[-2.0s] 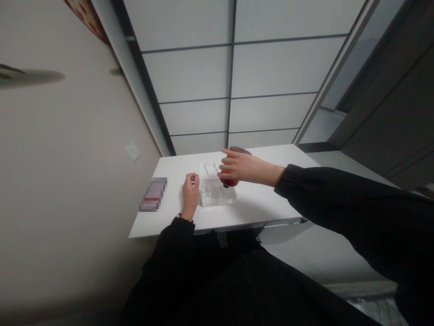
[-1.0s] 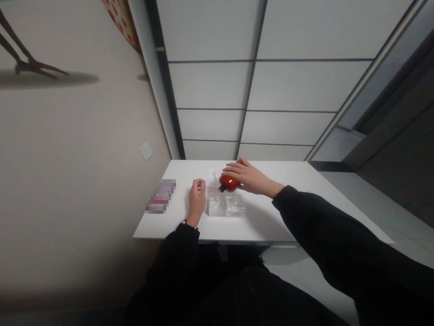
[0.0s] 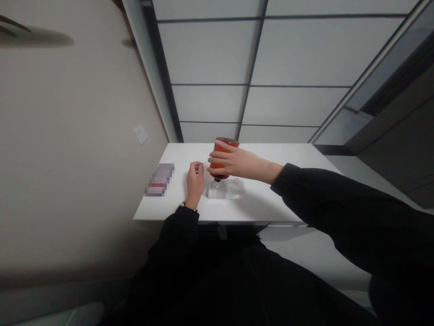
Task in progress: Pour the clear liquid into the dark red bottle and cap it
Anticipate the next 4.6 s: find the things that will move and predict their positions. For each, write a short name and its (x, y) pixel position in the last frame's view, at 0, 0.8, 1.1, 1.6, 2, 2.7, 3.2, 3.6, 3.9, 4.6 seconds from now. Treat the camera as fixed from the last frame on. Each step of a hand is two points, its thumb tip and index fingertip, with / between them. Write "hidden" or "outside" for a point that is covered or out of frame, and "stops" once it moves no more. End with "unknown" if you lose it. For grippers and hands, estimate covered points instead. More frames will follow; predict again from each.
dark red bottle: (223, 158) (221, 160) (222, 159) (222, 159) (228, 160) (268, 173) (259, 179) stops
black bottle cap: hidden hidden hidden hidden hidden (253, 162) (253, 162) (253, 162) (253, 162) (268, 151)
left hand: (201, 164)/(202, 167) (202, 164)/(202, 166) (202, 164)/(202, 166) (204, 164)/(203, 166) (203, 164)/(203, 167) (220, 175)/(217, 169) (228, 193)/(224, 168) (228, 186)/(225, 162) (206, 159)/(202, 148) (216, 160)/(217, 153)
right hand: (219, 164)/(211, 169) (218, 165)/(210, 173) (217, 167)/(212, 171) (222, 165)/(210, 173) (223, 164)/(213, 169) (261, 180)/(270, 162) (251, 188)/(257, 172) (250, 187)/(254, 173) (268, 168)/(267, 161) (263, 154)/(266, 150)

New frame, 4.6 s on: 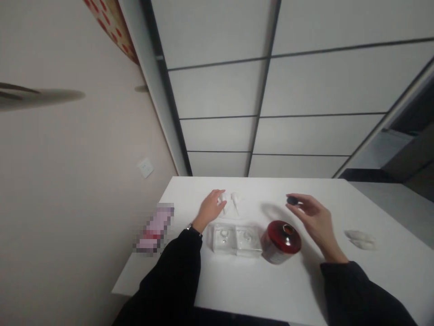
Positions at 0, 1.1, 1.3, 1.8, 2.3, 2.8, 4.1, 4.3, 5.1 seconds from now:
black bottle cap: (292, 200) (288, 227) stops
white pump head: (221, 200) (221, 200) (221, 200) (221, 200) (222, 197) (216, 202) (224, 228) stops
left hand: (224, 202)/(226, 192) (224, 200)/(224, 191) (223, 200)/(224, 191) (224, 201)/(223, 191) (224, 198)/(223, 193) (218, 205)/(213, 191) (233, 249)/(228, 227) stops
right hand: (285, 204)/(287, 196) (284, 237)/(277, 226) (287, 244)/(283, 223) (290, 233)/(281, 224) (288, 231)/(273, 226) stops

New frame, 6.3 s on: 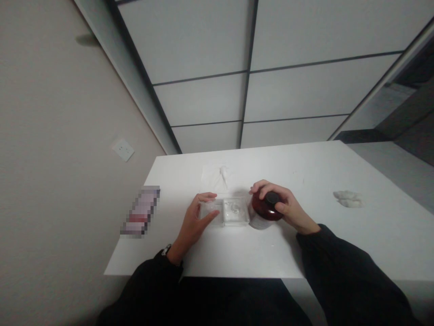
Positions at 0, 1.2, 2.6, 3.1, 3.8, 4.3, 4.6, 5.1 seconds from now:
white pump head: (223, 173) (223, 173) (235, 204) (238, 202) stops
left hand: (217, 211)/(211, 205) (193, 185)/(195, 171) (235, 208)/(243, 203) (238, 214)/(255, 190) (235, 215)/(257, 185) (237, 214)/(247, 183) (237, 213)/(244, 179) (235, 218)/(248, 176)
right hand: (274, 207)/(259, 201) (275, 198)/(259, 191) (276, 195)/(256, 186) stops

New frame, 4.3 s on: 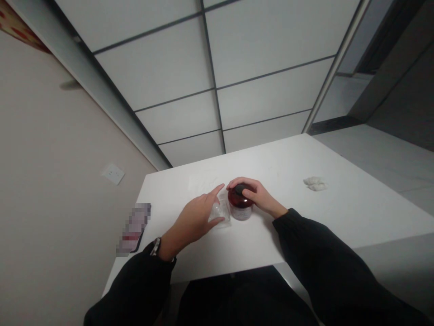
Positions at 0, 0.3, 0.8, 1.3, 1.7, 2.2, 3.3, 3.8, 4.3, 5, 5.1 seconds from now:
left hand: (218, 216)/(223, 186) (218, 214)/(220, 183) (217, 219)/(220, 180) (215, 214)/(215, 179) (220, 216)/(215, 201) (221, 214)/(219, 202) (221, 213)/(218, 205) (219, 227)/(217, 198) (211, 229)/(208, 189) (204, 227)/(205, 210) (203, 227)/(204, 211)

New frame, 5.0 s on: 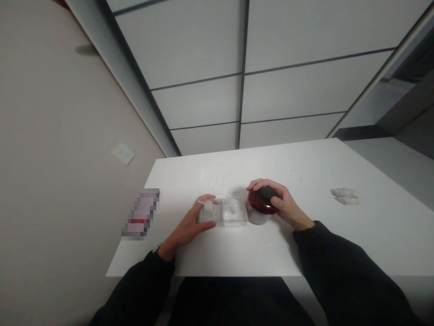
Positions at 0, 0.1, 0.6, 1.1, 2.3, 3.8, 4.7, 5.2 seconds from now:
white pump head: (208, 206) (208, 206) (210, 205) (210, 204) (209, 203) (202, 194) (208, 182) (211, 176)
left hand: (217, 224)/(217, 206) (217, 224)/(217, 207) (217, 224)/(210, 203) (217, 224)/(212, 203) (217, 225)/(211, 202) (206, 202)/(202, 186) (230, 198)/(231, 180) (234, 226)/(238, 184)
right hand: (270, 201)/(253, 193) (270, 200)/(253, 192) (271, 199)/(254, 193) (270, 199)/(253, 193) (276, 194)/(250, 186) (270, 192)/(250, 187) (274, 194)/(248, 185) (276, 194)/(246, 196)

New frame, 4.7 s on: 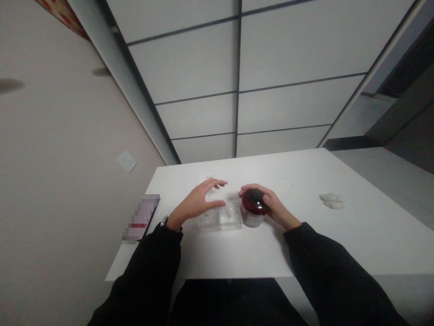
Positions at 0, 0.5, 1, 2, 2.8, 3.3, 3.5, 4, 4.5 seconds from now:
left hand: (227, 202)/(227, 185) (230, 228)/(234, 189) (229, 225)/(232, 186) (230, 224)/(232, 185) (229, 224)/(227, 183) (228, 225)/(226, 184) (229, 226)/(225, 183) (229, 224)/(229, 187) (233, 211)/(236, 191)
right hand: (263, 196)/(242, 189) (266, 196)/(241, 199) stops

